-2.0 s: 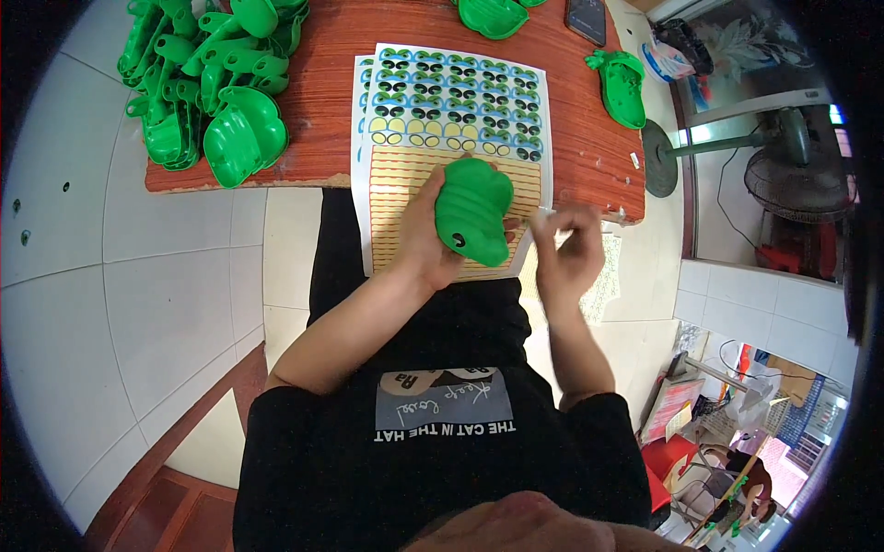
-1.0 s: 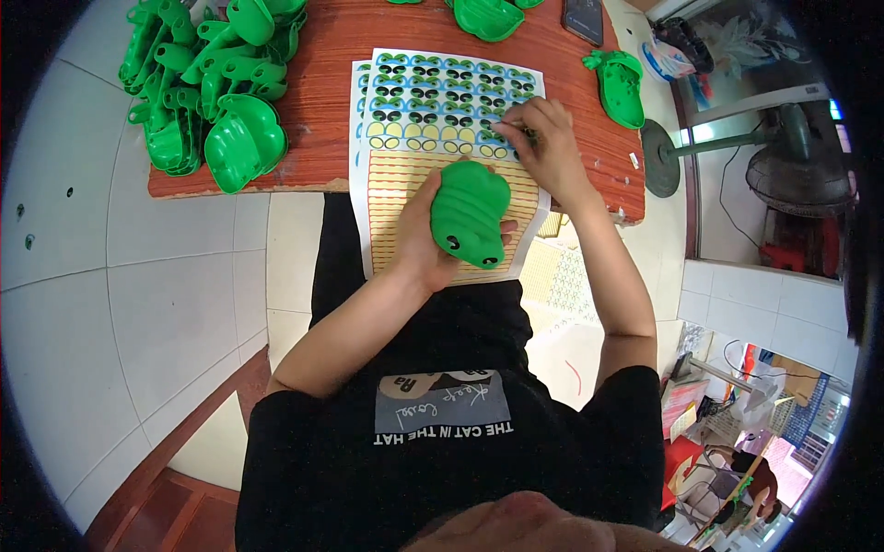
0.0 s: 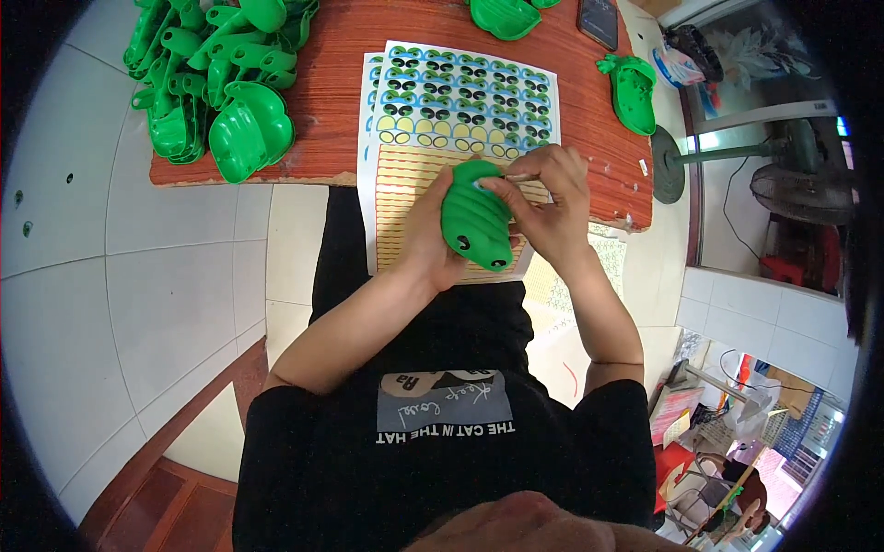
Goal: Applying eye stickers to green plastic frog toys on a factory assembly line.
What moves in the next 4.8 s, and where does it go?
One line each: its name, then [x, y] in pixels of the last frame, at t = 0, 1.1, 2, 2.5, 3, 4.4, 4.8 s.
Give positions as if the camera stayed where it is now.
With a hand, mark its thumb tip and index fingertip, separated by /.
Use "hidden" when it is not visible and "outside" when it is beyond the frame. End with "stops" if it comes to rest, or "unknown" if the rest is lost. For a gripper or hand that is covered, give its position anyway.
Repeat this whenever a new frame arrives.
green plastic toy head: [477, 215] [480, 216] [477, 216] [370, 215] [130, 225] [339, 86] [320, 111]
green plastic toy head: [504, 15] [504, 15] [504, 15] [504, 15] [504, 15] [509, 15] [503, 218]
small metal tweezers: [514, 177] [539, 132] [532, 206] [608, 211] [609, 200] [561, 32] [574, 82]
blue and green eye sticker: [512, 127] [516, 129] [505, 202] hidden hidden hidden hidden
left hand: [443, 171]/[489, 167] [449, 172]/[488, 163] [446, 168]/[486, 159] [378, 234]/[388, 166] [126, 224]/[101, 212] [392, 113]/[370, 85] [382, 159]/[417, 106]
right hand: [497, 185]/[519, 179] [527, 137]/[538, 133] [509, 206]/[531, 200] [583, 223]/[613, 187] [593, 208]/[609, 183] [546, 47]/[534, 23] [568, 196]/[546, 182]

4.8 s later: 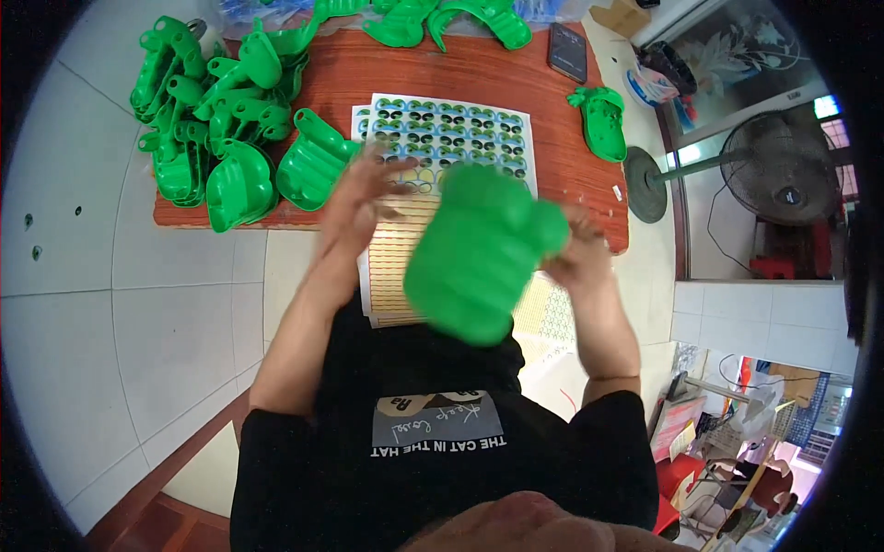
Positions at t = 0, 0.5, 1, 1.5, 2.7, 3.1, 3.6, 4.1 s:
green plastic toy head: [481, 254] [489, 278] [488, 261] stops
small metal tweezers: [546, 120] [561, 192] [533, 191] [531, 201] [544, 197] [545, 197] [530, 308] [566, 268]
black oval nostril sticker: [508, 196] [508, 196] [508, 196] [508, 197] [480, 286] stops
black oval nostril sticker: [521, 198] [521, 198] [521, 198] [521, 198] [521, 198] [521, 197] [515, 307] [507, 301]
left hand: [372, 208]/[401, 158] [473, 231]/[516, 226] [464, 218]/[494, 214] [462, 215]/[494, 210] [465, 215]/[509, 224] stops
right hand: [540, 229]/[520, 218] [546, 198]/[553, 190] [519, 193]/[525, 187] [522, 204]/[538, 205] [536, 193]/[542, 192] [531, 195]/[540, 194] [510, 308]/[535, 307] [548, 261]/[555, 254]

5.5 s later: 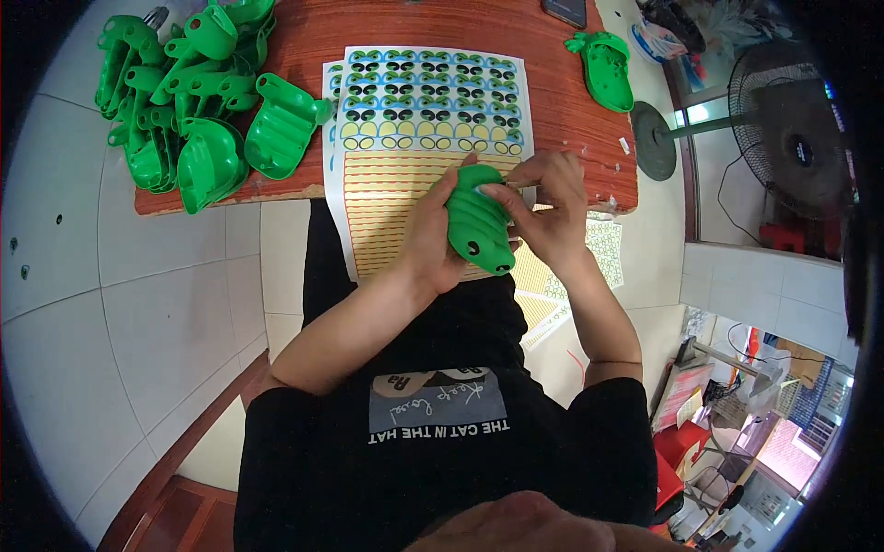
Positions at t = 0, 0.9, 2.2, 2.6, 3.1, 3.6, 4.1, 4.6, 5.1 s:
green plastic toy head: [479, 218] [480, 219] [480, 221] [490, 219] [357, 311] [287, 322] [282, 335] [163, 196] [273, 94]
sheet of eye stickers: [434, 157] [434, 157] [434, 157] [434, 157] [420, 171] [432, 178] [430, 176] [424, 181] [426, 168]
small metal tweezers: [514, 184] [541, 128] [534, 208] hidden hidden hidden hidden hidden hidden
blue and green eye sticker: [485, 189] [479, 190] [479, 192] [491, 190] [375, 243] [273, 296] hidden hidden hidden
blue and green eye sticker: [514, 135] [514, 133] [504, 210] [514, 209] [398, 251] [292, 293] hidden hidden hidden
left hand: [450, 170]/[481, 159] [452, 171]/[482, 160] [448, 170]/[482, 159] [463, 169]/[502, 167] [331, 270]/[395, 253] [238, 319]/[265, 268] [234, 329]/[257, 270] [184, 197]/[161, 157] [334, 108]/[307, 71]
right hand: [495, 194]/[518, 183] [532, 131]/[538, 128] [510, 209]/[531, 209] [544, 176]/[579, 151] [511, 126]/[533, 89] [503, 120]/[526, 76] [508, 124]/[528, 80] [501, 150]/[530, 103] [504, 152]/[532, 108]

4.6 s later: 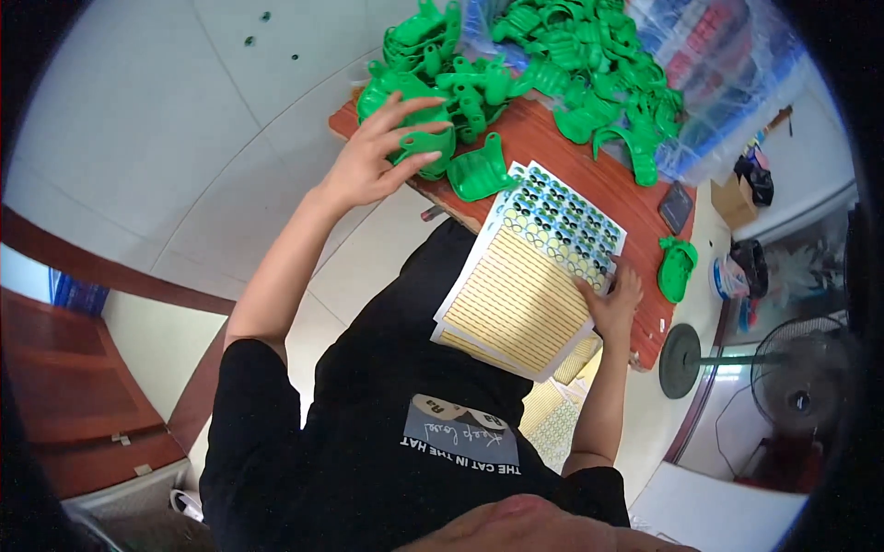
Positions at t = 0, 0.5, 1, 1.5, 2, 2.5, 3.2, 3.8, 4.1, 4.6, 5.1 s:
green plastic toy head: [421, 142] [490, 152] [489, 163] stops
green plastic toy head: [630, 149] [630, 149] [620, 141] [624, 212] [518, 316] [515, 283] [504, 275] [479, 281] [501, 303] [529, 283] [533, 285]
sheet of eye stickers: [536, 268] [543, 260] stops
small metal tweezers: hidden hidden hidden hidden hidden [606, 345] [611, 350] [624, 350] [615, 286] [590, 249] [590, 255]
left hand: [430, 156]/[441, 124] [514, 189]/[514, 155] [521, 316]/[544, 295] [523, 269]/[539, 291] [505, 291]/[545, 325] [510, 247]/[551, 265] [496, 234]/[539, 255] [474, 236]/[522, 259] [516, 268]/[539, 293] [529, 250]/[557, 256] [532, 253]/[557, 263]
right hand: [582, 284]/[616, 263] [584, 285]/[616, 266] [629, 161]/[640, 152] [640, 222]/[633, 224] [547, 330]/[561, 304] [591, 327]/[599, 317] [620, 328]/[594, 317] [624, 326]/[610, 313] [609, 287]/[614, 283] [580, 247]/[586, 248] [578, 249]/[588, 253]

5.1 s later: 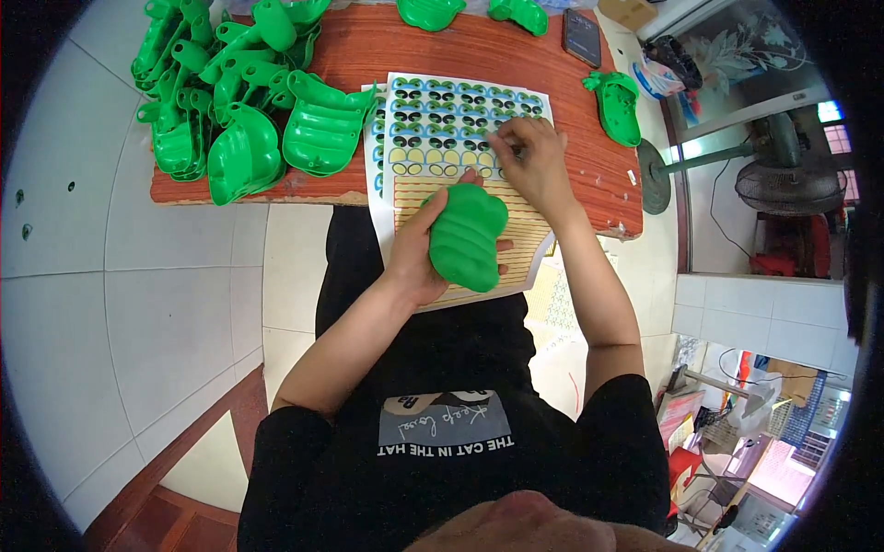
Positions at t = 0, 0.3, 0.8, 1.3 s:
green plastic toy head: [467, 237] [465, 225] [454, 225] [453, 224]
small metal tweezers: [511, 142] [554, 192] [510, 139] [528, 184]
left hand: [443, 188]/[478, 176] [433, 181]/[475, 170] [425, 184]/[466, 172] [418, 185]/[457, 166]
right hand: [494, 143]/[507, 141] [522, 183]/[539, 183] [496, 141]/[506, 138] [510, 190]/[529, 188]

